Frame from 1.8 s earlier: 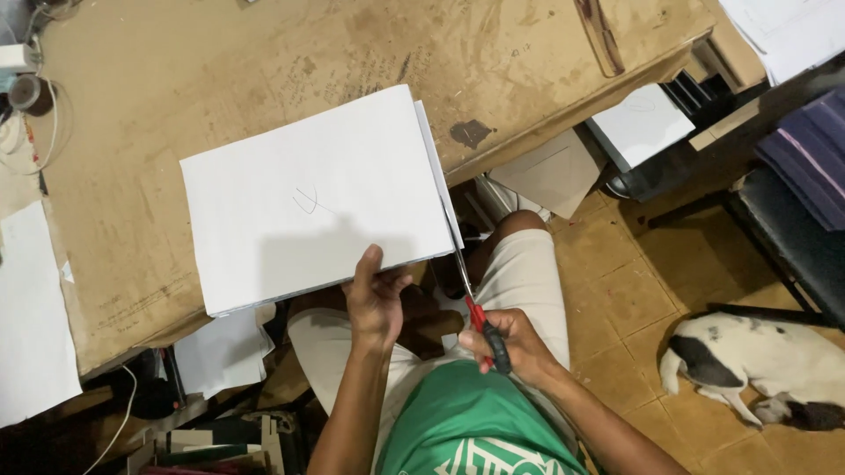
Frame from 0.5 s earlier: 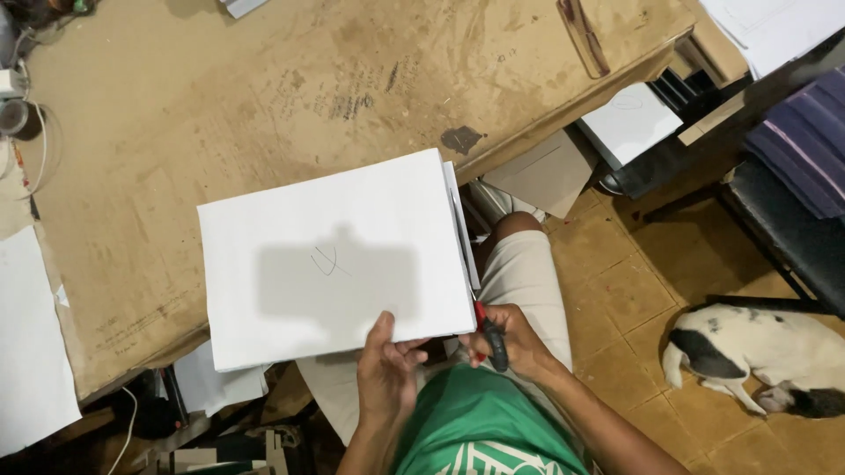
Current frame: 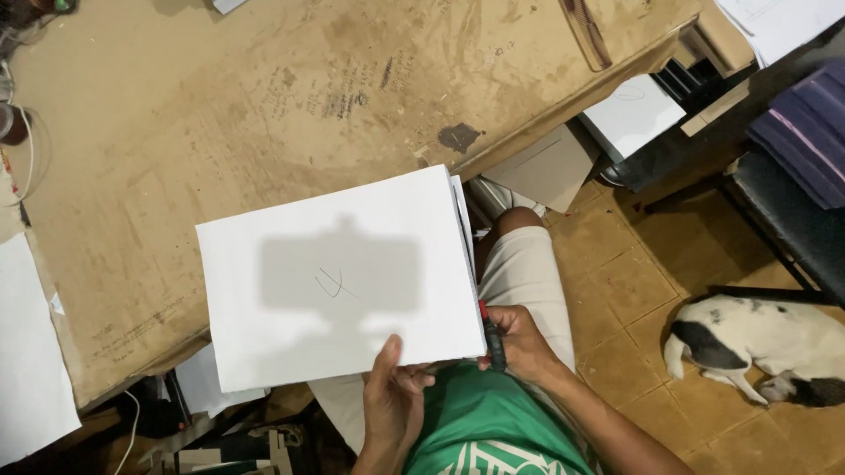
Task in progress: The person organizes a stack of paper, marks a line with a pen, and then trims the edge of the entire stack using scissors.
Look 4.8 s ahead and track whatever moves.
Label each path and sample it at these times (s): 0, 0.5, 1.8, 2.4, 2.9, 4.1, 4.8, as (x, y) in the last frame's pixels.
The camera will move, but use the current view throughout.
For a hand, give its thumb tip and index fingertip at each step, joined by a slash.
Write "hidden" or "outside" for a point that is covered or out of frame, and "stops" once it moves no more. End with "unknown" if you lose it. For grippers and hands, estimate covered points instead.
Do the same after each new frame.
stack of white paper marked 4: (338, 281) (340, 290) (247, 232) (284, 210) stops
scissors with red and black handles: (483, 307) (482, 301) (494, 293) (462, 331) (451, 327) (455, 330) (448, 315)
left hand: (395, 342)/(421, 339) (397, 351)/(420, 342) (316, 313)/(327, 310) (357, 295)/(369, 282) (376, 285)/(387, 279) (376, 286)/(389, 281) (339, 295)/(356, 297)
right hand: (467, 343)/(471, 341) (464, 326)/(471, 332) (477, 325)/(489, 337) (463, 371)/(473, 376) (460, 362)/(464, 374) (451, 368)/(468, 374) (443, 353)/(457, 357)

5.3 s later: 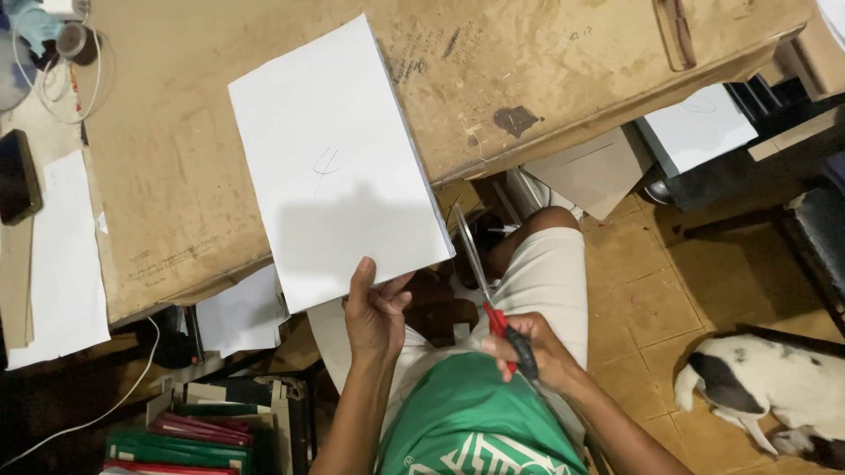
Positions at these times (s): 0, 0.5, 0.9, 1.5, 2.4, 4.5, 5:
stack of white paper marked 4: (334, 165) (353, 228) (353, 228) (359, 255) (362, 274) hidden hidden
scissors with red and black handles: (490, 309) (480, 326) (511, 309) (478, 320) (471, 311) (443, 297) (443, 295)
left hand: (371, 262)/(385, 264) (387, 326)/(403, 327) (384, 329)/(403, 325) (387, 357)/(395, 340) (385, 381)/(396, 362) unknown
right hand: (481, 346)/(496, 355) (471, 362)/(488, 373) (498, 347)/(504, 363) (472, 364)/(488, 367) (472, 351)/(477, 355) (419, 334)/(437, 340) (425, 319)/(435, 331)

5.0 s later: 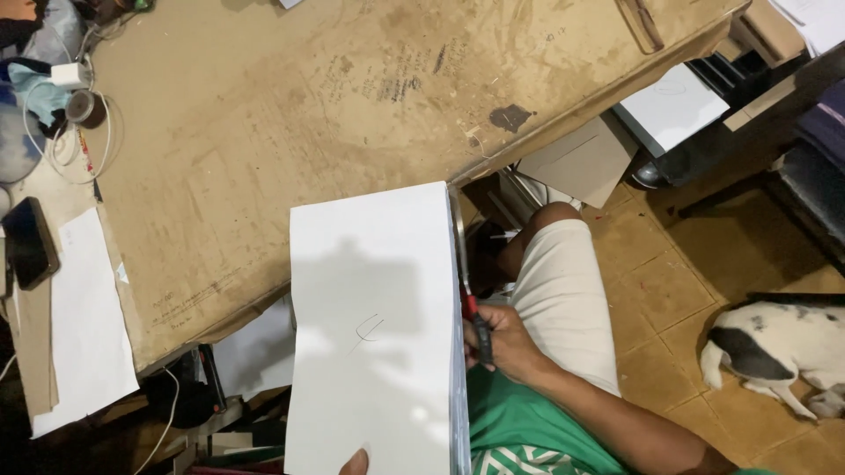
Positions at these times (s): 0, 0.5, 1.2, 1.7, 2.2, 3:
stack of white paper marked 4: hidden (359, 330) (327, 205) (333, 203) (337, 204) (346, 218)
scissors with red and black handles: (469, 297) (488, 197) (557, 215) (540, 294) (515, 288) (505, 297)
right hand: (456, 323)/(467, 334) (440, 220)/(451, 215) (530, 243)/(532, 244) (534, 331)/(533, 333) (521, 317)/(524, 339) (506, 333)/(522, 339)

